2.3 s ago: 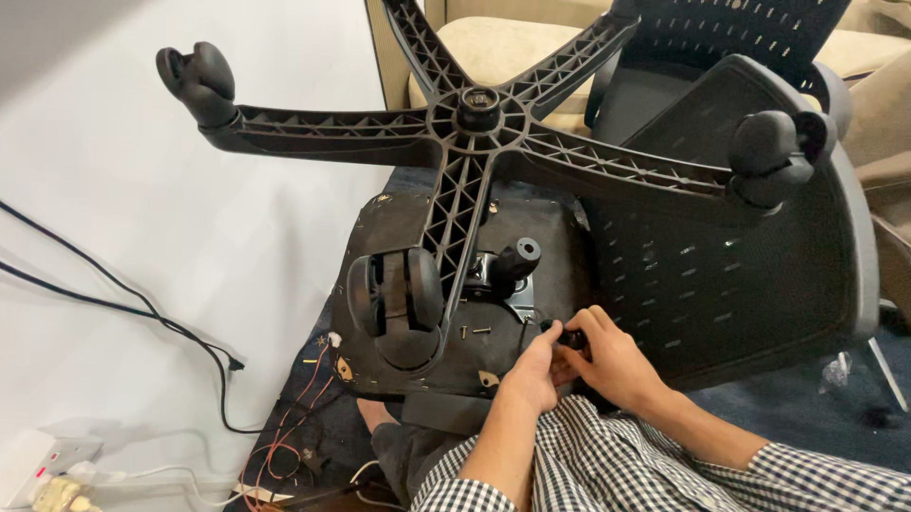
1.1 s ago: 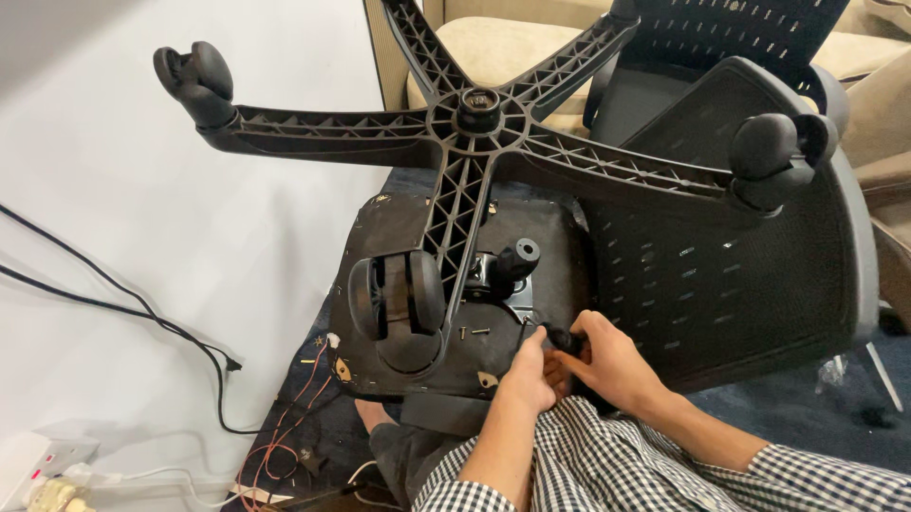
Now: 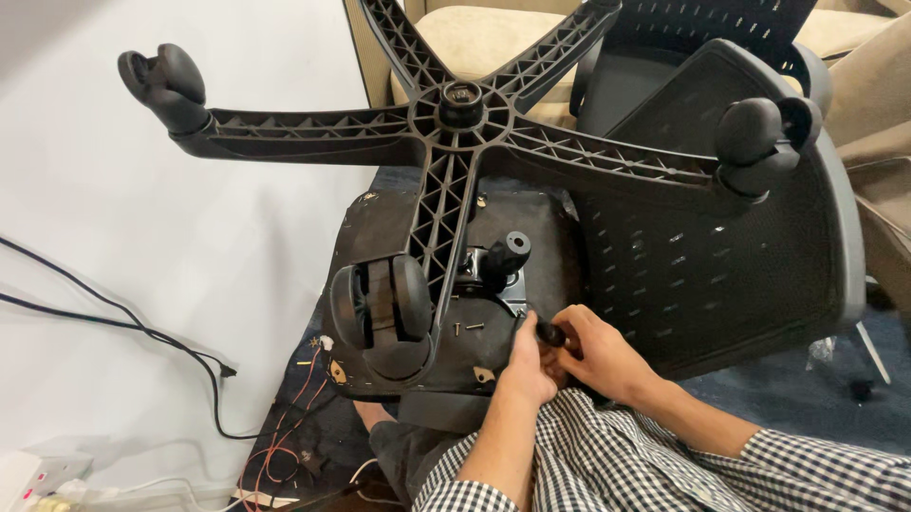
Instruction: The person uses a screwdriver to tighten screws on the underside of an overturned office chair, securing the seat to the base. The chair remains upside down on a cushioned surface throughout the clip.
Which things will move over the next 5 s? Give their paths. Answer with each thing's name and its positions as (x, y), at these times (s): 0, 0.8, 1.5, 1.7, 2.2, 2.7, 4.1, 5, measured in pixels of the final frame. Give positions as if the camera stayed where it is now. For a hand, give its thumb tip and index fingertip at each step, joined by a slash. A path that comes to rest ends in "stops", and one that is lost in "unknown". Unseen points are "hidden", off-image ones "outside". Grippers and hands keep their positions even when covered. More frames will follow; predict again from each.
left hand: (534, 316)/(558, 332) (541, 320)/(555, 345) (544, 318)/(561, 338) (543, 324)/(558, 340) (550, 323)/(558, 342) (543, 321)/(557, 348) (551, 320)/(574, 342) (547, 314)/(556, 344)

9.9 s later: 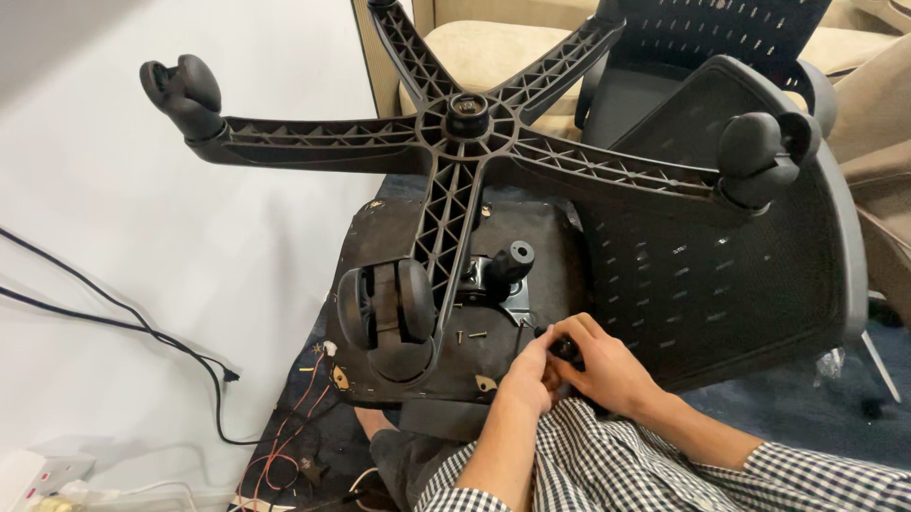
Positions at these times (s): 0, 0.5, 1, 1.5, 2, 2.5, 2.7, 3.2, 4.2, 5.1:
black-handled screwdriver: (558, 346) (554, 343) (547, 345) (555, 349) (502, 344) (497, 357) (497, 360) (495, 359) (483, 355) (537, 350)
small metal screw: hidden (523, 323) (522, 323) (522, 319) (522, 319) (512, 318) (511, 320) (508, 317) (510, 318) (475, 322)
left hand: (546, 328)/(553, 351) (536, 329)/(556, 353) (534, 318)/(555, 346) (547, 329)/(568, 343) (529, 359)/(532, 361) (524, 372)/(526, 376) (525, 375)/(526, 380) (523, 374)/(525, 379) (514, 366)/(513, 366) (491, 455)/(487, 417)
right hand: (553, 363)/(560, 333) (553, 363)/(566, 339) (555, 363)/(559, 333) (549, 367)/(549, 338) (553, 338)/(553, 328) (521, 327)/(515, 315) (514, 326)/(514, 318) (512, 323)/(517, 318) (510, 323)/(510, 318) (541, 369)/(541, 369)

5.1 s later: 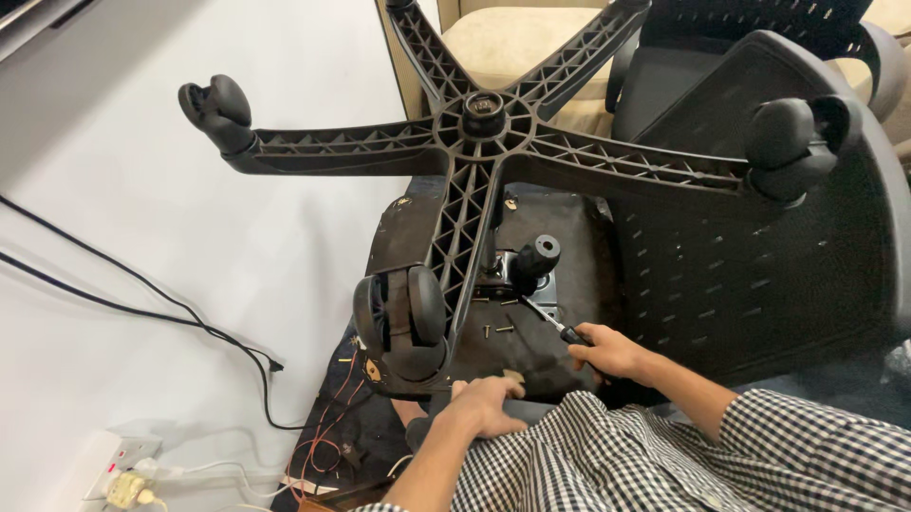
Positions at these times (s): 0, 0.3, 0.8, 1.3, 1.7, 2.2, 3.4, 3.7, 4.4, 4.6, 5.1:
black-handled screwdriver: (568, 333) (562, 337) (558, 329) (581, 359) (583, 367) (647, 320) (560, 331) (552, 333) (558, 318) (550, 301) (534, 317)
black office chair with mesh back: (508, 242) (501, 249) (472, 254) (492, 259) (499, 254) (522, 245) (499, 216) (484, 219) (496, 212) (495, 220) (509, 237)
left hand: (522, 431)/(518, 396) (496, 436)/(505, 404) (519, 419)/(523, 383) (556, 375)/(552, 354) (553, 415)/(554, 401) (477, 388)/(477, 380) (544, 370)/(559, 393) (482, 342)/(497, 336) (469, 349)/(480, 326) (483, 372)/(493, 343) (511, 400)/(517, 377)
right hand: (572, 351)/(572, 351) (569, 352)/(569, 343) (561, 343)/(565, 323) (584, 379)/(590, 347) (592, 386)/(591, 345) (647, 339)/(645, 303) (569, 347)/(573, 334) (558, 352)/(566, 338) (568, 340)/(572, 313) (559, 324)/(564, 299) (545, 334)/(548, 308)

